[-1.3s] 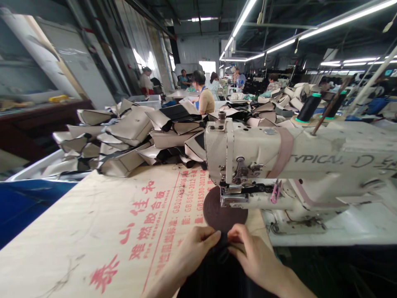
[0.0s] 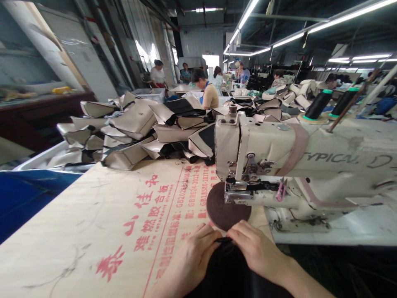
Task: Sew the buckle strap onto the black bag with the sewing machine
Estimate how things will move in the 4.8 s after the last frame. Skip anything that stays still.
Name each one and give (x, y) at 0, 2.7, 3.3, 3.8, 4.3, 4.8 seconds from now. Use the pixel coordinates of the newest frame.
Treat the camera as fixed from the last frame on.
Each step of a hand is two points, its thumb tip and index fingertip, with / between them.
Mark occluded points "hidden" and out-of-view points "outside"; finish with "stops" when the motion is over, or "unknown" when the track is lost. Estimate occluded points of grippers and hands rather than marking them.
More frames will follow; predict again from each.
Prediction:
black and beige bag with strap: (225, 272) (185, 220) (184, 213) (181, 215) (184, 221) (184, 217)
left hand: (218, 241)/(228, 240) (229, 195)/(218, 196) (220, 188)/(214, 189) (220, 186)/(215, 187) (221, 185)/(215, 190) (220, 184)/(216, 186)
right hand: (236, 243)/(226, 242) (227, 197)/(221, 198) stops

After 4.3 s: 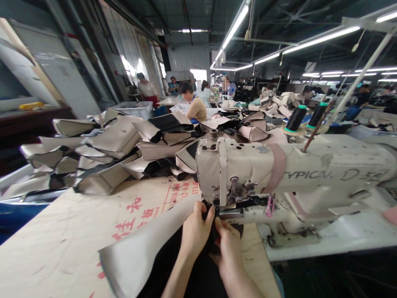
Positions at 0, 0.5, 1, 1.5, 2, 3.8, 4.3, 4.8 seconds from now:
black and beige bag with strap: (171, 257) (171, 252) (173, 254) (175, 257) (178, 255) (192, 253) (179, 263) (167, 272)
left hand: (211, 208)/(205, 214) (210, 206)/(207, 209) (210, 207)/(207, 209) (212, 207)/(207, 212) (213, 207)/(207, 212) (197, 210)/(193, 205) unknown

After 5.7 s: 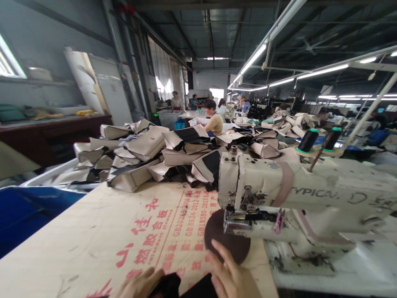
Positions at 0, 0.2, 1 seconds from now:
black and beige bag with strap: (161, 276) (153, 280) (122, 238)
right hand: (218, 278)/(211, 254) (206, 254)/(203, 250) (215, 243)/(209, 229)

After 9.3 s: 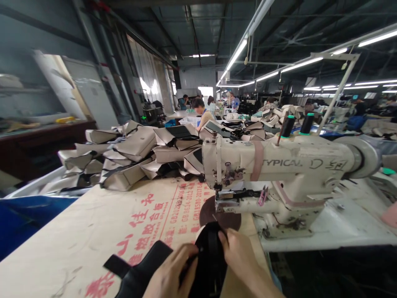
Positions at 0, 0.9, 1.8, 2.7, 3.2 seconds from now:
black and beige bag with strap: (183, 269) (207, 247) (210, 239) (209, 248) (212, 243)
left hand: (197, 260)/(200, 256) (200, 240)/(214, 230) (216, 214)/(210, 228) (212, 228)/(221, 221) (206, 230)/(219, 223)
right hand: (222, 231)/(219, 237) (226, 237)/(216, 228) (225, 228)/(226, 234) (229, 226)/(223, 227) (230, 222)/(218, 212)

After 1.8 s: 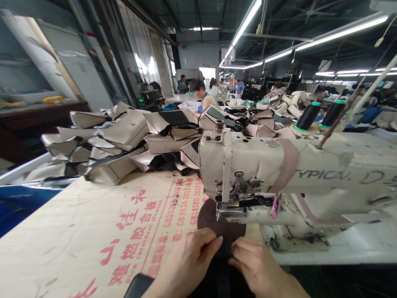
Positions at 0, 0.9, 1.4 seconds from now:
black and beige bag with strap: (211, 278) (209, 297) (213, 284)
left hand: (219, 240)/(210, 260) (213, 266)/(227, 251) (205, 261)/(222, 248)
right hand: (232, 259)/(232, 266) (237, 258)/(228, 259) (239, 250)/(222, 235)

